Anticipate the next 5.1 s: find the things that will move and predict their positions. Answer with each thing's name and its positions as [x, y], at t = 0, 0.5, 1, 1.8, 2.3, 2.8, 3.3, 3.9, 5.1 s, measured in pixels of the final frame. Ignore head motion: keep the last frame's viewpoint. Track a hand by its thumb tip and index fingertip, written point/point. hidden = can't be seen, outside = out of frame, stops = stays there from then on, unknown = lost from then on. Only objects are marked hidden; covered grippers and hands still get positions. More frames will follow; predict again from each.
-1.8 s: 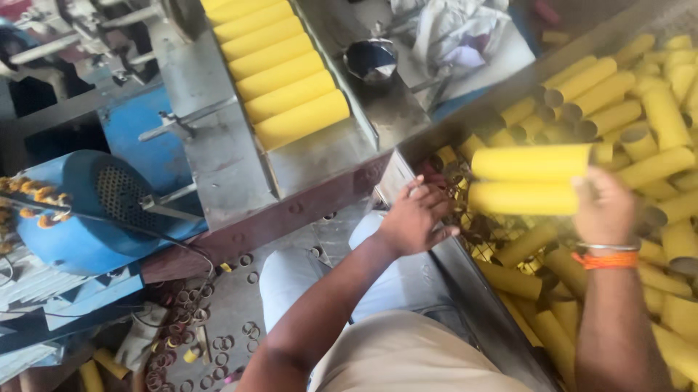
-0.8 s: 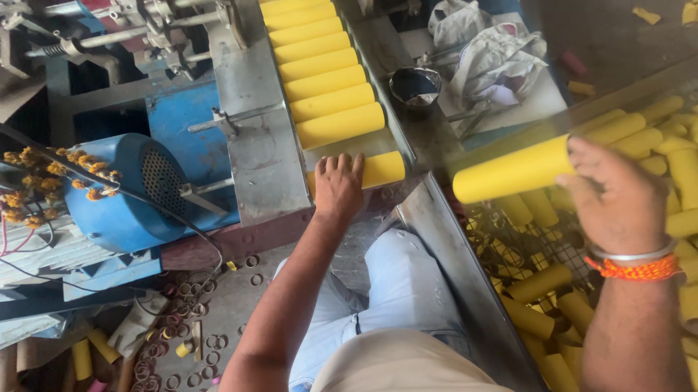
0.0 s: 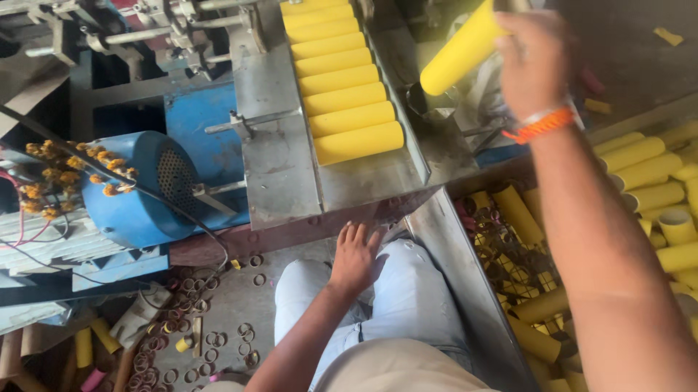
yellow paper tube: [464, 49] [450, 44] [468, 69] [368, 136] [366, 100] stops
pair of yellow paper tubes: hidden hidden hidden hidden [560, 209] [548, 213] [584, 219] [392, 109] [345, 87]
left hand: [386, 257]/[384, 227] [374, 266]/[367, 240] [386, 271]/[380, 243] [415, 280]/[421, 252] [495, 237]/[503, 222] [577, 371]/[601, 375] [498, 312]/[516, 304] [338, 315]/[347, 299] [497, 341]/[521, 337]
right hand: [505, 45]/[502, 25] [485, 37]/[475, 20] [494, 71]/[484, 62] [409, 125]/[411, 112] [538, 258]/[533, 253] [525, 228]/[542, 237] [595, 236]/[601, 234] [443, 86]/[443, 69] [521, 283]/[542, 267]

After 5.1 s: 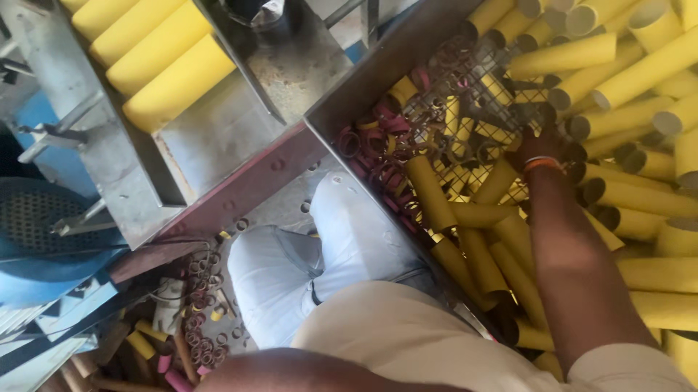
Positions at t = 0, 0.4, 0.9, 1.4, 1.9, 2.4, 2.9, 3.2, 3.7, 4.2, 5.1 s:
pair of yellow paper tubes: hidden hidden hidden [224, 116] [204, 106] [134, 62] stops
pair of yellow paper tubes: hidden hidden hidden hidden hidden [489, 177] [472, 164] [472, 215] [287, 134] [194, 116] [140, 85]
left hand: [403, 319]/[427, 309] [371, 288]/[383, 281] [336, 273]/[342, 266] [281, 178]/[169, 89] [263, 129]/[198, 64] [407, 170]/[401, 132] [398, 165]/[395, 133] [404, 163]/[402, 138] [328, 187]/[234, 92] [246, 160]/[187, 86] [413, 203]/[410, 160]
right hand: [510, 155]/[532, 125] [431, 169]/[408, 162] [502, 170]/[485, 160] [295, 35]/[273, 6] [454, 111]/[454, 97] [503, 175]/[529, 171] [493, 176]/[496, 161] [491, 191]/[492, 170] [405, 59]/[401, 1] [320, 119]/[317, 103] [517, 207]/[516, 185]

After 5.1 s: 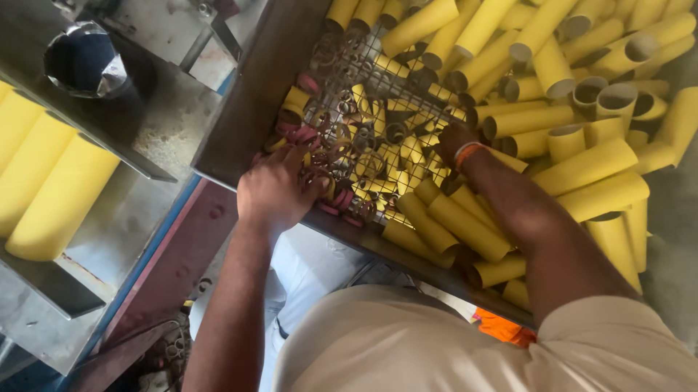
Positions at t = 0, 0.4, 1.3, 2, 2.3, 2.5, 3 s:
pair of yellow paper tubes: hidden hidden [103, 159] [57, 184] stops
pair of yellow paper tubes: hidden hidden hidden [395, 203] [395, 203] [401, 210] [341, 180]
left hand: [324, 185]/[307, 148] [317, 181]/[303, 145] [175, 205]/[25, 145] [282, 181]/[231, 127] [308, 179]/[284, 146] [307, 172]/[288, 146] [295, 185]/[275, 148]
right hand: [441, 158]/[434, 140] [436, 185]/[431, 175] [102, 119]/[76, 104] [404, 151]/[397, 138] [388, 173]/[381, 159] [381, 184]/[370, 174] [399, 122]/[390, 112]

